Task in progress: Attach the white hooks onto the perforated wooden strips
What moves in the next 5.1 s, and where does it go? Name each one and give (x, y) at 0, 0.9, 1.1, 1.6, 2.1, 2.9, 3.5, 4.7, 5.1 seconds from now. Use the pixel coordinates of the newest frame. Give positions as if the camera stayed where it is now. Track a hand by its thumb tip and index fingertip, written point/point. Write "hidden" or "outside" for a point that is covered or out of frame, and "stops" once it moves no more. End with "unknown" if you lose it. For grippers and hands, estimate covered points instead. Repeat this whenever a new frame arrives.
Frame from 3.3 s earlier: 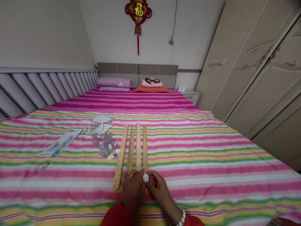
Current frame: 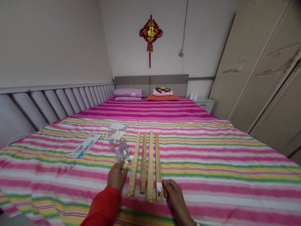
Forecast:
white hook: (125, 166) (121, 162) (124, 161) (156, 172) (158, 172) (160, 170) (158, 169) (159, 173) (159, 174)
left hand: (125, 167)/(125, 162) (122, 161)/(122, 162) (125, 160)/(123, 162) (157, 171)/(158, 170) (161, 175)/(161, 172) (162, 169)/(163, 170) (155, 170)/(159, 166) (154, 175)/(159, 169) (156, 175)/(159, 169)
right hand: (164, 179)/(165, 188) (164, 180)/(166, 188) (164, 180)/(165, 187) (160, 172)/(159, 171) (161, 171)/(160, 172) (161, 168)/(162, 170) stops

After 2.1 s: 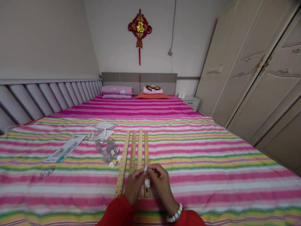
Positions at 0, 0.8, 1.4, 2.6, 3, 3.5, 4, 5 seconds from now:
perforated wooden strip: (146, 160) (146, 160) (146, 160) (147, 161) (147, 161) (147, 160) (149, 167) (149, 167)
white hook: (146, 169) (148, 168) (147, 166) (148, 170) (148, 171) (147, 168) (150, 175) (150, 175)
left hand: (148, 172)/(149, 169) (150, 166)/(152, 167) (144, 168)/(148, 163) (143, 172)/(148, 166) (144, 173)/(148, 166) (141, 172)/(145, 160) (129, 170)/(132, 163) (112, 166)/(113, 164)
right hand: (148, 168)/(148, 169) (149, 165)/(150, 167) (148, 164)/(150, 167) (148, 165)/(152, 166) (148, 165)/(151, 167) (148, 163)/(151, 169) (151, 167)/(155, 177) (153, 167)/(155, 175)

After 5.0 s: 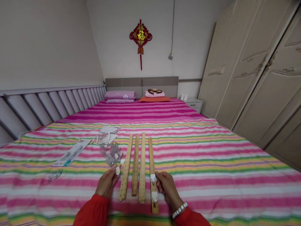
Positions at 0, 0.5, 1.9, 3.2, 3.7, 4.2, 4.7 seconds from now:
white hook: (118, 171) (151, 178) (154, 165) (153, 166) (154, 168) (153, 167) (153, 171)
left hand: (116, 169)/(117, 167) (151, 173)/(151, 174) (155, 162)/(152, 159) (149, 167)/(154, 168) (152, 168)/(155, 167) (149, 169)/(154, 163) (148, 178)/(152, 166)
right hand: (156, 170)/(159, 179) (153, 170)/(150, 171) (155, 163)/(155, 164) (154, 163)/(156, 165) (154, 164)/(156, 166) (154, 162)/(157, 168) (154, 165)/(157, 172)

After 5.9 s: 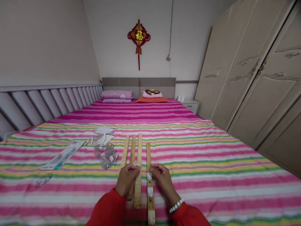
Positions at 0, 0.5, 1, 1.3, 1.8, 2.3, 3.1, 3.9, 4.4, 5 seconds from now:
white hook: (136, 166) (148, 166) (150, 163) (149, 164) (149, 165) (149, 164) (151, 166) (149, 169) stops
left hand: (142, 167)/(138, 172) (151, 164)/(150, 172) (149, 163)/(146, 162) (149, 165)/(150, 163) (147, 166)/(150, 163) (147, 166)/(150, 166) (147, 167)/(152, 166) (145, 178)/(152, 172) (115, 158)/(114, 153) (114, 157)/(112, 148)
right hand: (150, 169)/(151, 167) (150, 163)/(151, 165) (150, 160)/(152, 163) (150, 161)/(153, 163) (150, 161)/(152, 163) (150, 161)/(153, 164) (150, 162)/(154, 165) (152, 167)/(152, 172) (152, 163)/(154, 172) (153, 163)/(154, 172)

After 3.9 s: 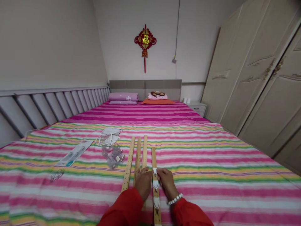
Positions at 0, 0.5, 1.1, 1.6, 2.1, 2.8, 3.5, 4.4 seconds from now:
white hook: hidden hidden (118, 156) (144, 166) (155, 173) (154, 161) stops
left hand: (150, 180)/(158, 174) (121, 158)/(121, 154) (121, 158)/(118, 148) (141, 164)/(142, 162) (154, 170)/(155, 166) (157, 161)/(155, 161) (153, 161)/(154, 161) (152, 163)/(155, 161)
right hand: (157, 169)/(158, 175) (158, 166)/(159, 175) (158, 166)/(159, 174) (161, 165)/(160, 170) (155, 169)/(153, 172) (156, 160)/(155, 161) (156, 161)/(157, 162) (156, 161)/(157, 162)

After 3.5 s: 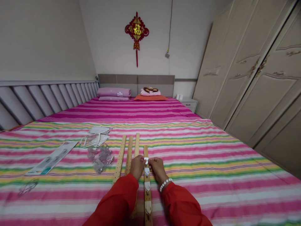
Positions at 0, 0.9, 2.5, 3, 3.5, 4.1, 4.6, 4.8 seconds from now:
white hook: hidden hidden hidden hidden (111, 161) (127, 158) (144, 159) (148, 159)
left hand: (145, 161)/(146, 161) (144, 163)/(147, 161) (139, 163)/(141, 157) (112, 158)/(113, 159) (109, 162)/(111, 162) (128, 158)/(128, 160) (143, 164)/(145, 158) (145, 164)/(148, 159)

